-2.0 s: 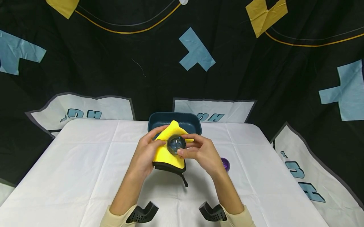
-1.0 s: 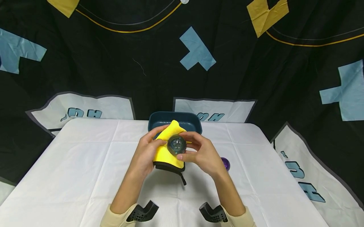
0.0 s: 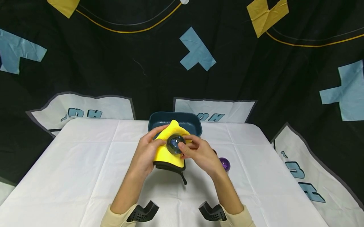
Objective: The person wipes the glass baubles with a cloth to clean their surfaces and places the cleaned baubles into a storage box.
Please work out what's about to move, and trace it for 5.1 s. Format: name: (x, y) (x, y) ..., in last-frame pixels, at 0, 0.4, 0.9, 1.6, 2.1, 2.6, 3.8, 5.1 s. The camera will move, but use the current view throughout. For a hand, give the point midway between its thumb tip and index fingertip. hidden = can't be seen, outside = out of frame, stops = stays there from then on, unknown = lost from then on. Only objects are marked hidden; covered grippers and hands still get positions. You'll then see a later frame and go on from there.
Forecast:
yellow cloth with black trim: (167, 149) (166, 150) (167, 150) (167, 150) (167, 150) (166, 150) (166, 151) (134, 137)
blue glass bauble: (176, 144) (175, 144) (176, 145) (177, 145) (177, 145) (177, 145) (176, 148) (187, 111)
left hand: (168, 133) (167, 132) (168, 134) (168, 133) (168, 133) (167, 133) (167, 135) (124, 124)
right hand: (179, 141) (178, 143) (180, 144) (180, 141) (180, 146) (179, 144) (178, 146) (189, 110)

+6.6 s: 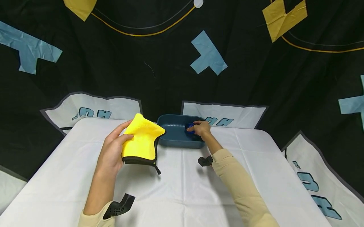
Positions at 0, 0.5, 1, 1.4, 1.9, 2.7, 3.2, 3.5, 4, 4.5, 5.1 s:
yellow cloth with black trim: (142, 139) (144, 140) (149, 141) (153, 142) (154, 143) (155, 144) (166, 145) (175, 149) (173, 149) stops
blue glass bauble: (191, 129) (194, 130) (199, 127) stops
purple glass bauble: (230, 175) (230, 175) (230, 175) (230, 175) (230, 175) (233, 173) (225, 159) (203, 149) (187, 145) (186, 146) (184, 147)
left hand: (133, 126) (134, 127) (141, 128) (144, 129) (145, 130) (147, 130) (160, 133) (172, 135) stops
right hand: (191, 126) (196, 122) (210, 124) (226, 146) (233, 166) (233, 172) (223, 157) (200, 147) (184, 143) stops

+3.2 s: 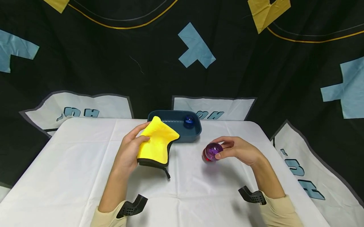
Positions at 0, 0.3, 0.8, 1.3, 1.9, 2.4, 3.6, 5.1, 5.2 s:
yellow cloth with black trim: (157, 142) (166, 145) (164, 145) stops
purple glass bauble: (214, 151) (191, 143) (174, 140) (174, 141) (172, 142) stops
left hand: (150, 130) (162, 131) stops
right hand: (214, 150) (191, 141) (175, 138) stops

